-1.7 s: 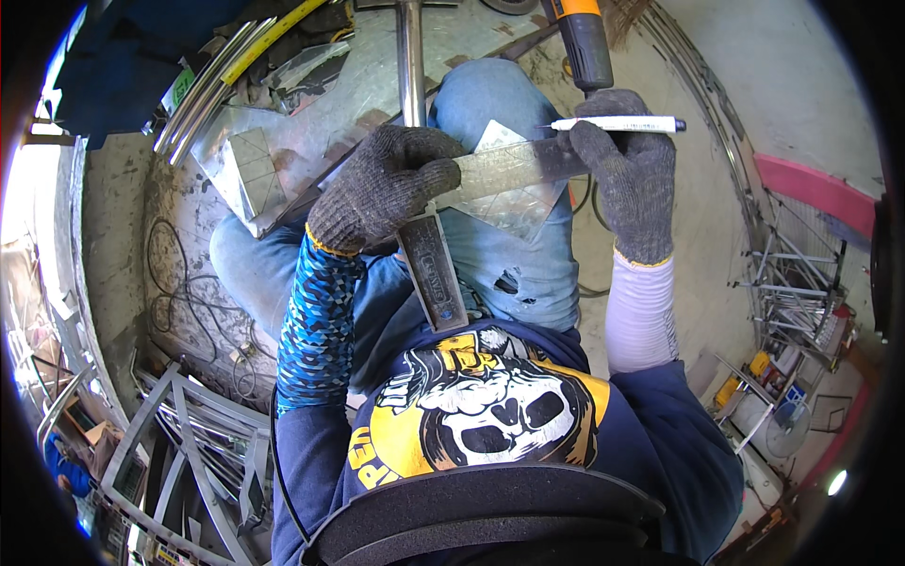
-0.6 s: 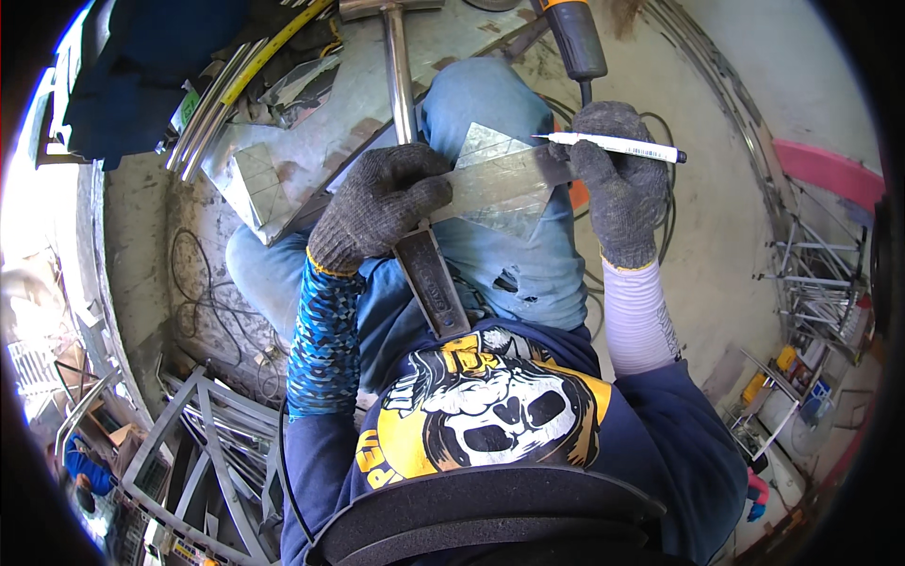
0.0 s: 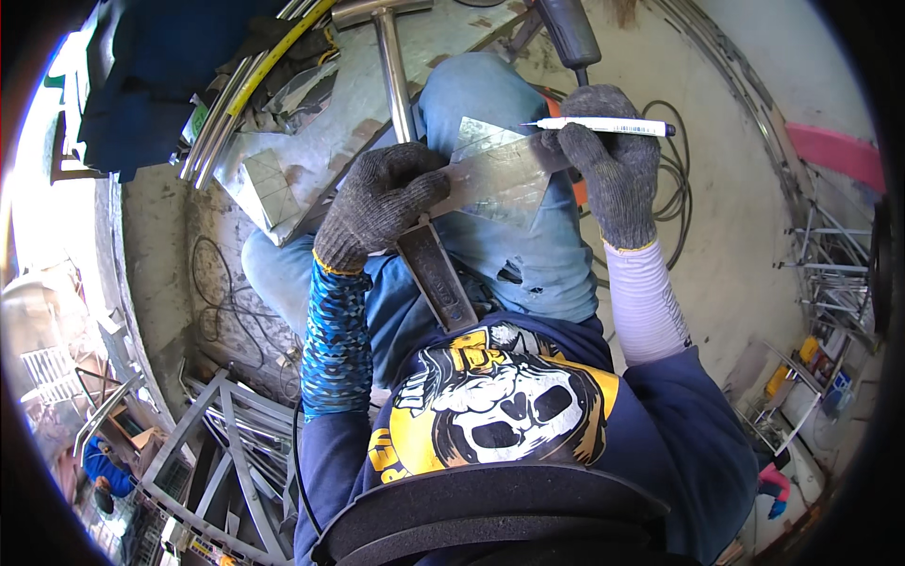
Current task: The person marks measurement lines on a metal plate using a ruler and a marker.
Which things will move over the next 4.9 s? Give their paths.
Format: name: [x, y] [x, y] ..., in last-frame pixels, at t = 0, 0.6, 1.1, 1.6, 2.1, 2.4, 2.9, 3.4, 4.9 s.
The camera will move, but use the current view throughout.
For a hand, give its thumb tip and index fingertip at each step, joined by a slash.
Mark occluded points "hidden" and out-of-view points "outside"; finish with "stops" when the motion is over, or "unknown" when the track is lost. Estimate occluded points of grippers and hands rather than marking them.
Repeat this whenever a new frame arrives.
steel try square ruler: [470, 180] [448, 189] [489, 227] [556, 310] [551, 311] [532, 312] [532, 311] [533, 307] [481, 137]
white marker pen: [602, 126] [614, 129] [498, 111] [479, 77] [474, 138] [490, 128] [538, 129] [537, 161] [605, 199]
square metal plate with marked lines: [499, 175] [499, 175] [495, 170] [490, 177] [493, 184] [490, 184] [493, 193] [496, 198] [521, 206]
left hand: [444, 185]/[442, 181] [427, 204]/[423, 191] [467, 260]/[458, 240] [535, 350]/[535, 328] [530, 347]/[519, 336] [515, 346]/[507, 329] [515, 350]/[510, 323] [515, 344]/[510, 318] [400, 184]/[413, 162]
right hand: [560, 127]/[569, 108] [572, 130]/[579, 111] [479, 126]/[441, 105] [456, 96]/[419, 90] [473, 143]/[434, 144] [496, 134]/[440, 124] [517, 137]/[497, 108] [519, 149]/[490, 129] [560, 179]/[578, 163]

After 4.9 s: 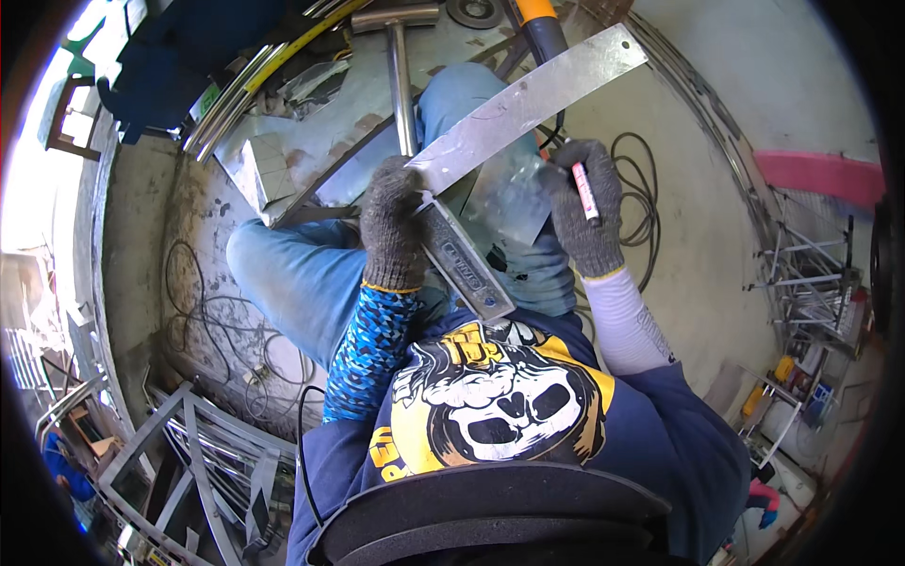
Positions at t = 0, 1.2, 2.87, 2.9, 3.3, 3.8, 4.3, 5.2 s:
steel try square ruler: [474, 139] [470, 163] [484, 166] [483, 167] [481, 162] [481, 163] [489, 150] [496, 157]
white marker pen: [584, 191] [615, 156] [546, 197] [547, 199] [542, 202] [542, 191] [551, 154] [551, 151]
square metal plate with marked lines: [509, 195] [507, 159] [503, 139] stops
left hand: [398, 175]/[410, 159] [413, 186]/[413, 187] [452, 210]/[439, 174] [452, 209]/[439, 172] [457, 210]/[439, 165] [463, 207]/[439, 180] [477, 166]/[465, 170] [489, 177]/[475, 181]
right hand: [544, 175]/[559, 160] [573, 154]/[586, 126] [509, 194]/[523, 168] [509, 195]/[525, 169] [508, 197]/[515, 173] [508, 194]/[515, 164] [523, 165]/[521, 127] [520, 158]/[521, 125]

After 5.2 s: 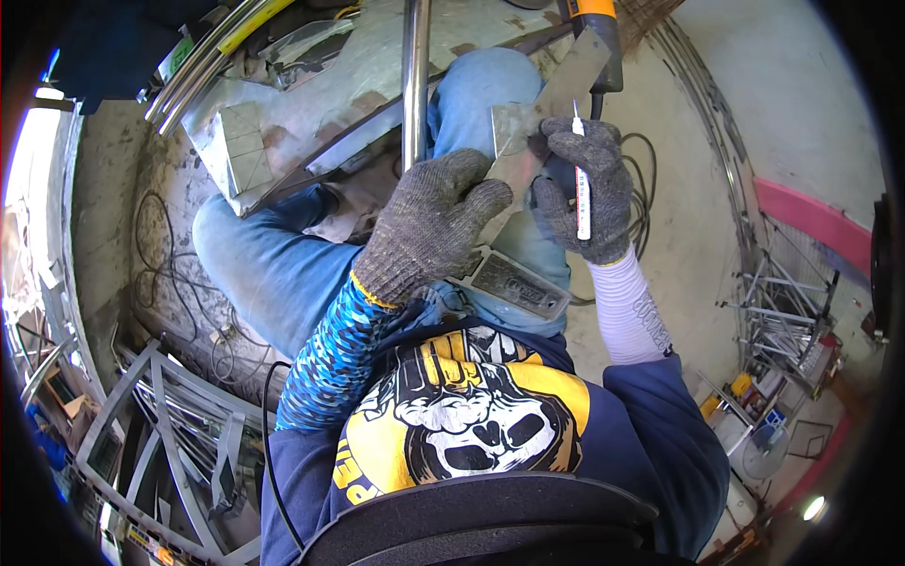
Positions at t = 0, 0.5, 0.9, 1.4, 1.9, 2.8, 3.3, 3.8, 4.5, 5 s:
white marker pen: [581, 178] [582, 177] [583, 177] [580, 178] [579, 178] [579, 179] [580, 178] [578, 179] [580, 182] [672, 129]
right hand: [542, 174]/[555, 141] [542, 177]/[553, 142] [543, 174]/[556, 142] [545, 173]/[555, 141] [542, 175]/[553, 142] [542, 174]/[555, 141] [543, 173]/[554, 141] [541, 174]/[556, 140] [551, 174]/[554, 143] [644, 109]/[631, 75]

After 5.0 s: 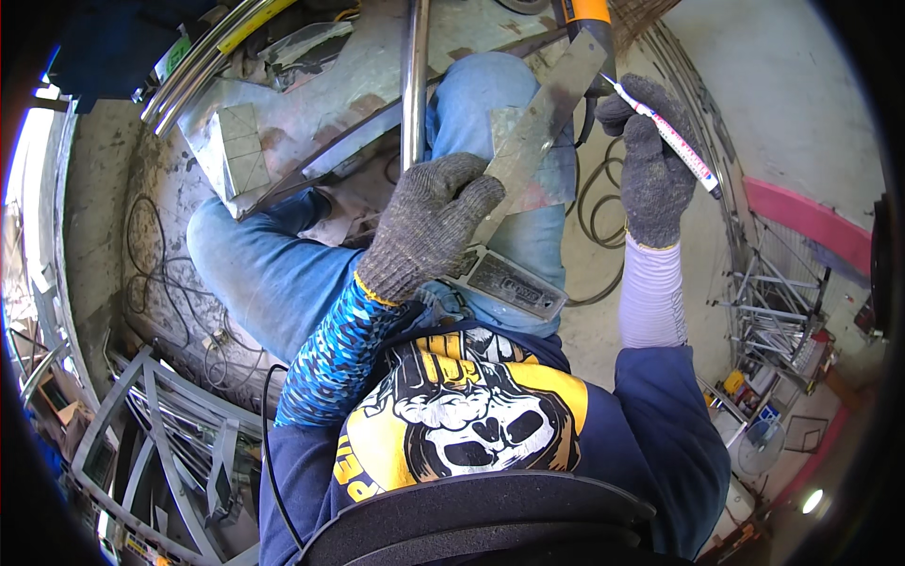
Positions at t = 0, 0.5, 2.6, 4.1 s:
steel try square ruler: [513, 167] [513, 169] [515, 163] [432, 191]
white marker pen: [665, 132] [591, 60] [568, 55] [625, 154]
left hand: [496, 187]/[486, 185] [495, 189]/[484, 185] [496, 187]/[484, 187] [421, 242]/[410, 243]
right hand: [637, 113]/[625, 79] [553, 85]/[544, 69] [535, 86]/[529, 72] [592, 138]/[602, 113]

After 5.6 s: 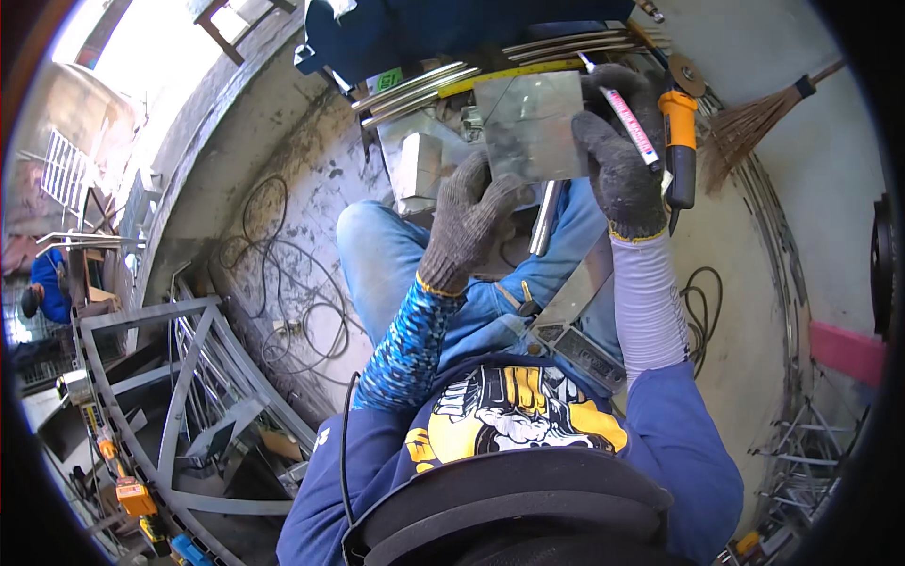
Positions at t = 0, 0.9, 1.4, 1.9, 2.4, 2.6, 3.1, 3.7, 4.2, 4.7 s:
white marker pen: [625, 116] [611, 155] stops
square metal plate with marked lines: [532, 127] [479, 144] [486, 165] [487, 168] [490, 182] [488, 184] [483, 185] [484, 184] [486, 185] [480, 178]
left hand: [515, 177]/[520, 177] [472, 174]/[480, 187] [471, 187]/[474, 200] [469, 190]/[477, 197] [476, 201]/[484, 207] [480, 203]/[485, 209] [482, 222]/[486, 220] [495, 251]/[499, 227] [516, 243]/[521, 235] [488, 218]/[500, 221]
right hand: [577, 122]/[594, 78] [581, 146]/[583, 125] stops

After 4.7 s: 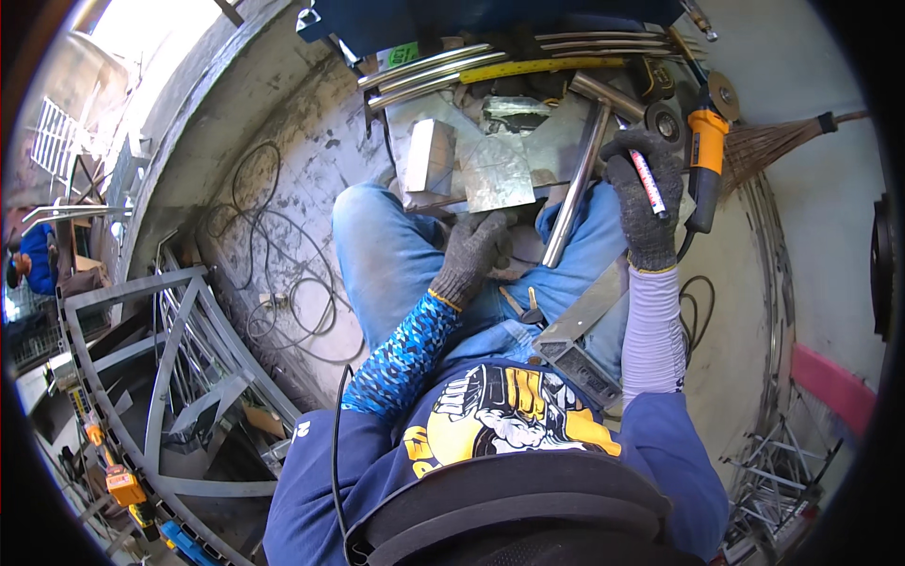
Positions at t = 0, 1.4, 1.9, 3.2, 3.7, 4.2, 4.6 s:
white marker pen: [646, 181] [635, 186] [637, 180] [637, 175] [639, 188] [664, 175] [533, 77]
square metal plate with cross lines: hidden outside outside outside outside [429, 58] [450, 216]
left hand: [501, 216]/[511, 219] [533, 224]/[545, 199] outside outside outside outside [419, 232]/[423, 205]
right hand: [613, 161]/[619, 141] [606, 170]/[611, 150] [610, 166]/[613, 145] [609, 165]/[611, 143] [613, 170]/[617, 156] [634, 153]/[640, 136] [516, 89]/[504, 47]

